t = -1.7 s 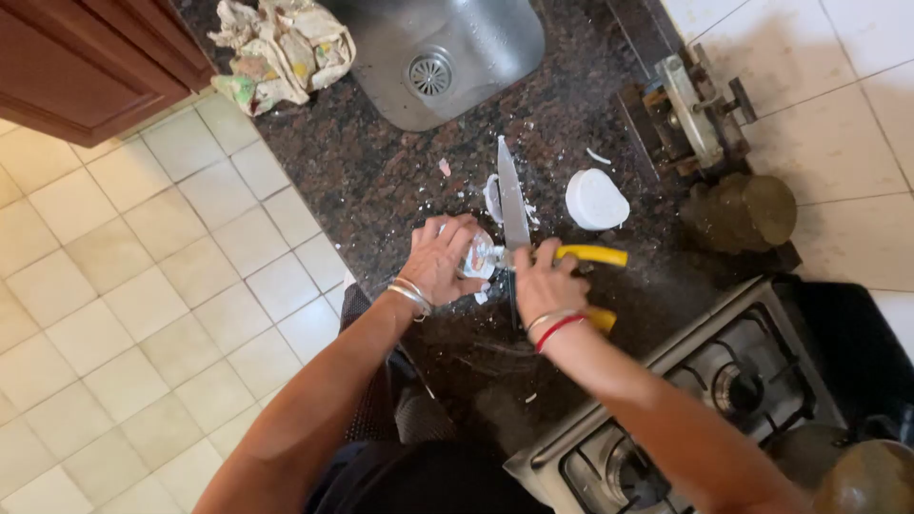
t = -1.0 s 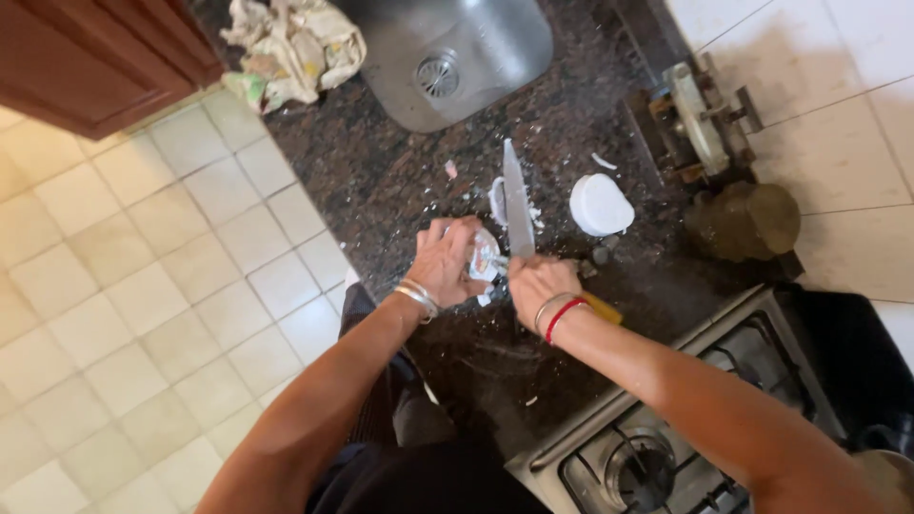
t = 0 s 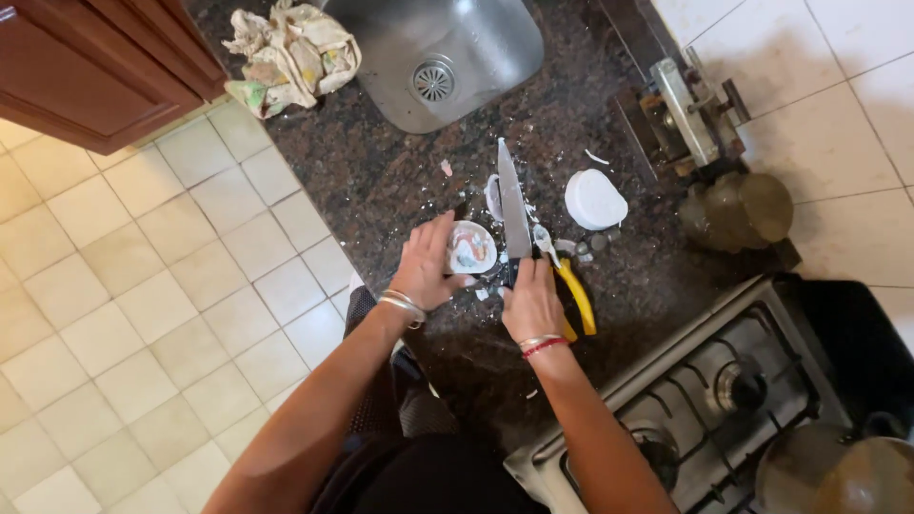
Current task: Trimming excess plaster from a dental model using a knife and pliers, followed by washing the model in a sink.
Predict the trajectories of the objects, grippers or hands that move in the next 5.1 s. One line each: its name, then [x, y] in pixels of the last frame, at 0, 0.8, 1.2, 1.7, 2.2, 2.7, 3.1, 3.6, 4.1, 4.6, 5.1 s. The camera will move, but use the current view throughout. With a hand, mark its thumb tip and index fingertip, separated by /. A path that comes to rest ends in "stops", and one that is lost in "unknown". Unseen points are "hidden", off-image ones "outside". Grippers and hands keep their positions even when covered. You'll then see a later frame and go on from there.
large kitchen knife: [516, 231] [502, 254] [504, 249] [505, 248] [505, 250] [503, 247] [501, 247] [500, 251] [501, 252] [503, 246] [499, 241]
left hand: [471, 285]/[452, 215] [492, 223]/[502, 184] [495, 231]/[513, 214] [508, 238]/[516, 233] [508, 236]/[514, 228] [504, 231]/[510, 226] [506, 235]/[511, 228] [507, 237]/[511, 230] [509, 237]/[510, 231] [504, 216]/[514, 232] [462, 229]/[461, 200]
right hand: [504, 289]/[521, 265] [507, 285]/[511, 287] [500, 278]/[505, 289] [504, 278]/[512, 284] [507, 276]/[518, 283] [505, 266]/[516, 276] [501, 266]/[501, 279] [497, 263]/[490, 277] [497, 265]/[486, 270] [503, 259]/[498, 278] [494, 259]/[486, 265]

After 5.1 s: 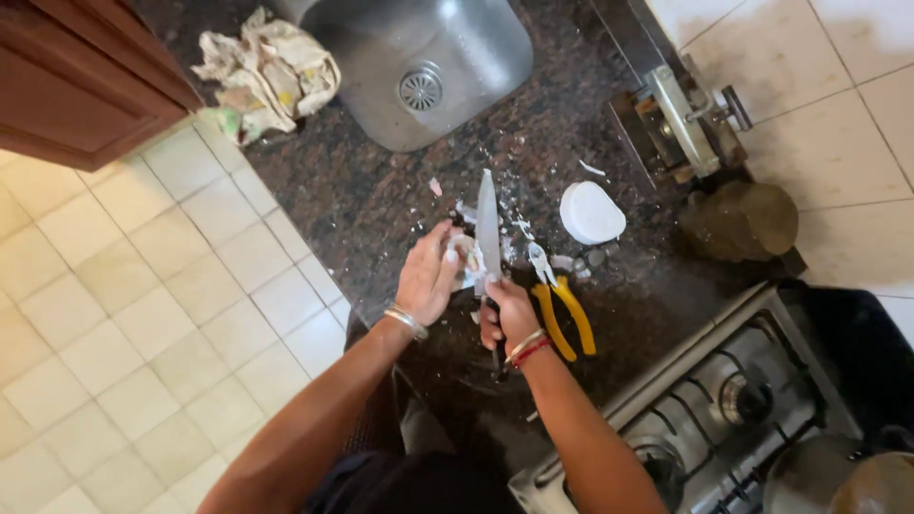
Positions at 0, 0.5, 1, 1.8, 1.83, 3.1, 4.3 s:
large kitchen knife: [491, 261] [489, 254] [489, 253] [509, 243] [510, 242] [523, 347] [499, 277]
left hand: [451, 255]/[450, 222] [432, 243]/[443, 213] [455, 303]/[449, 229] [450, 291]/[432, 229] [450, 291]/[430, 231] [468, 292]/[446, 236] [467, 300]/[448, 255]
right hand: [487, 280]/[479, 285] [486, 267]/[481, 276] [486, 266]/[480, 279] [510, 269]/[501, 288] [509, 271]/[501, 291] [551, 407]/[546, 375] [495, 304]/[488, 321]

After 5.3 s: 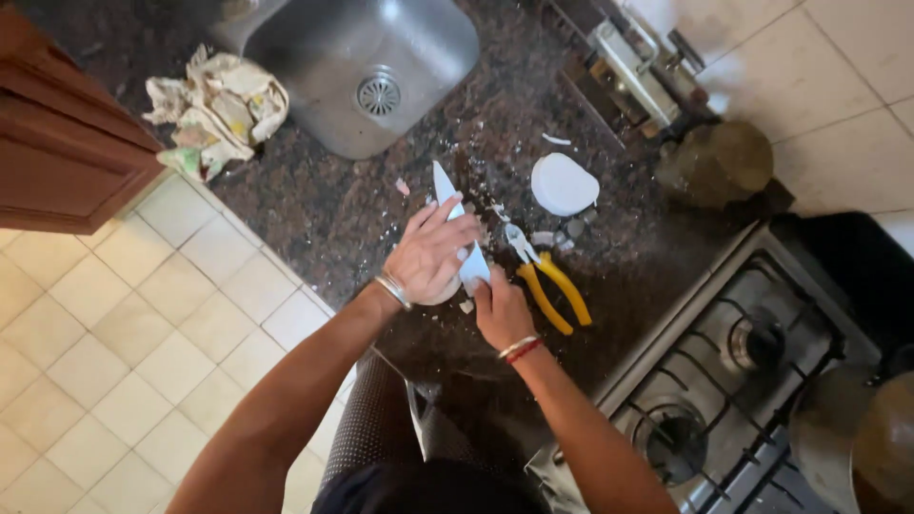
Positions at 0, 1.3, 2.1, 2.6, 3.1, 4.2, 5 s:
large kitchen knife: [471, 257] [469, 264] [462, 255] [466, 248] [451, 230] stops
plaster dental model with pink gums: [443, 286] [439, 290] [433, 262] [434, 265] [432, 263] [439, 275] [437, 277]
left hand: [465, 254]/[482, 234] [461, 254]/[475, 244] [449, 293]/[436, 264] [438, 287]/[440, 281] [466, 299]/[408, 245] [450, 242]/[465, 223] [449, 242]/[462, 226]
right hand: [478, 280]/[484, 287] [465, 291]/[470, 294] [470, 277]/[473, 295] [471, 273]/[478, 287] [465, 251]/[473, 245] [464, 266]/[476, 256] [462, 264]/[473, 270]

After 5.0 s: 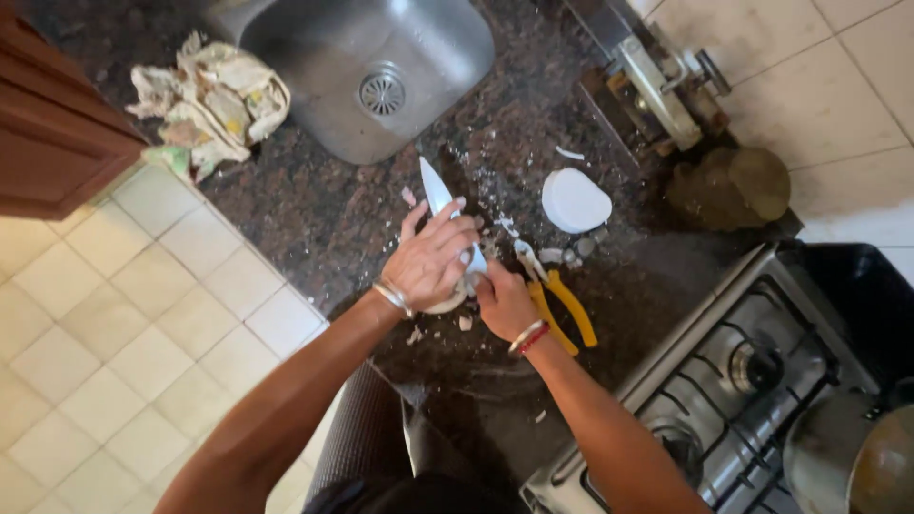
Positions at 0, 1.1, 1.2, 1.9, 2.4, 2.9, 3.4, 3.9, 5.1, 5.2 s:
large kitchen knife: [468, 250] [468, 253] [471, 250] [460, 254] [460, 255] [459, 257] [459, 258] [464, 251] [511, 250] [500, 264]
plaster dental model with pink gums: [448, 294] [446, 289] [446, 285] [449, 270] [450, 271] [449, 271] [451, 270] [453, 268] [445, 269] [445, 270]
left hand: [464, 258]/[477, 241] [458, 259]/[483, 230] [455, 247]/[474, 211] [450, 298]/[423, 248] [459, 306]/[437, 227] [461, 301]/[440, 225] [464, 296]/[444, 221] [455, 303]/[455, 221] [429, 288]/[438, 272] [429, 289]/[438, 276]
right hand: [473, 278]/[483, 285] [475, 276]/[474, 291] [476, 273]/[478, 300] [488, 281]/[497, 279] [490, 288]/[493, 281] [492, 293]/[492, 281] [490, 288]/[492, 274] [486, 293]/[492, 274] [525, 296]/[524, 269] [521, 309]/[521, 280]

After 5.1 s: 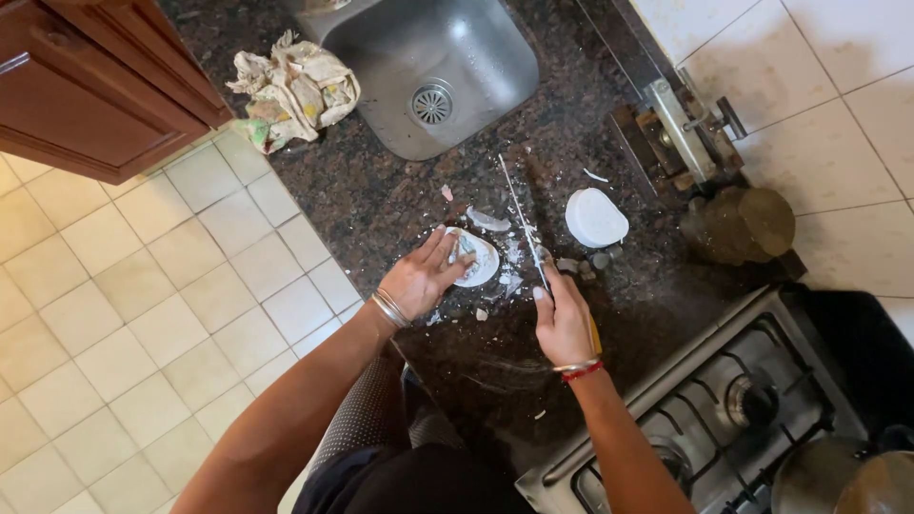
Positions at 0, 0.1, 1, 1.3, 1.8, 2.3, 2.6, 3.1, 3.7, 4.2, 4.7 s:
large kitchen knife: [533, 248] [522, 260] [557, 322] [575, 310] [576, 300] [572, 302] [547, 287] [502, 251] [557, 234] stops
plaster dental model with pink gums: [471, 258] [472, 259] [473, 257] [475, 257] [475, 257] [475, 257] [475, 255] [472, 254] [475, 252] [484, 243] [498, 258]
left hand: [455, 273]/[464, 261] [455, 273]/[464, 264] [471, 286]/[456, 230] [473, 285]/[458, 235] [469, 285]/[459, 231] [471, 289]/[460, 237] [473, 289]/[458, 227] [476, 289]/[439, 218] [470, 282]/[462, 217] [485, 280]/[472, 201] [513, 220]/[501, 253]
right hand: [541, 291]/[542, 267] [536, 303]/[538, 277] [597, 368]/[575, 342] [627, 361]/[585, 325] [614, 338]/[580, 312] [617, 348]/[587, 317] [567, 334]/[563, 315] [510, 291]/[513, 293] [564, 271]/[567, 255] [546, 277]/[550, 250] [511, 261]/[527, 225]

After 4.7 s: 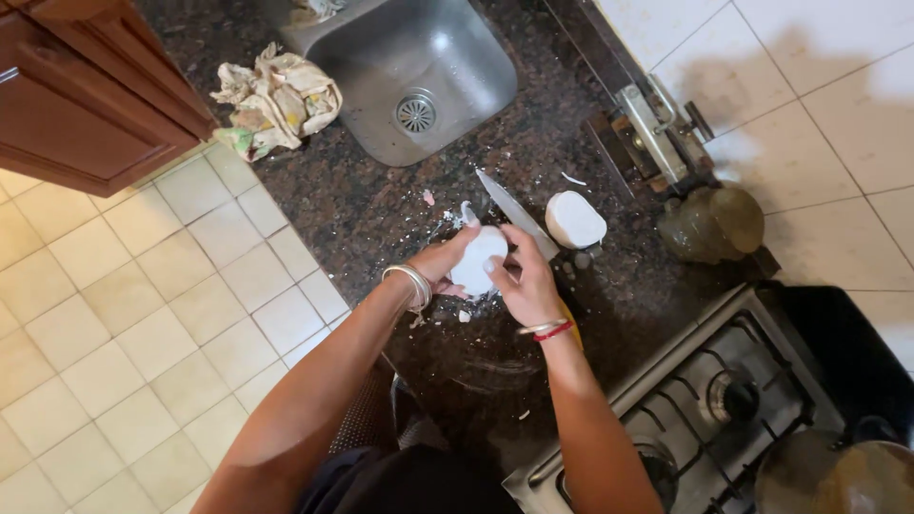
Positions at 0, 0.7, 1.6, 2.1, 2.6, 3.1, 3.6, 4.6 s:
large kitchen knife: [537, 237] [537, 237] [551, 244] [491, 302] [463, 316] [461, 359] [469, 369] [466, 350]
plaster dental model with pink gums: [478, 260] [472, 269] [441, 256] [437, 255] [439, 255] [441, 263] stops
left hand: [490, 222]/[482, 255] [466, 237]/[474, 225] [439, 289]/[426, 241] [441, 290]/[421, 243] [442, 290]/[423, 245] [421, 293]/[442, 231] [436, 291]/[440, 233] [434, 293]/[442, 240]
right hand: [491, 263]/[506, 227] [477, 288]/[496, 251] [594, 305]/[603, 286] [556, 361]/[532, 326] [514, 390]/[502, 350] [490, 454]/[489, 414] [464, 469]/[474, 428] [480, 444]/[482, 408]

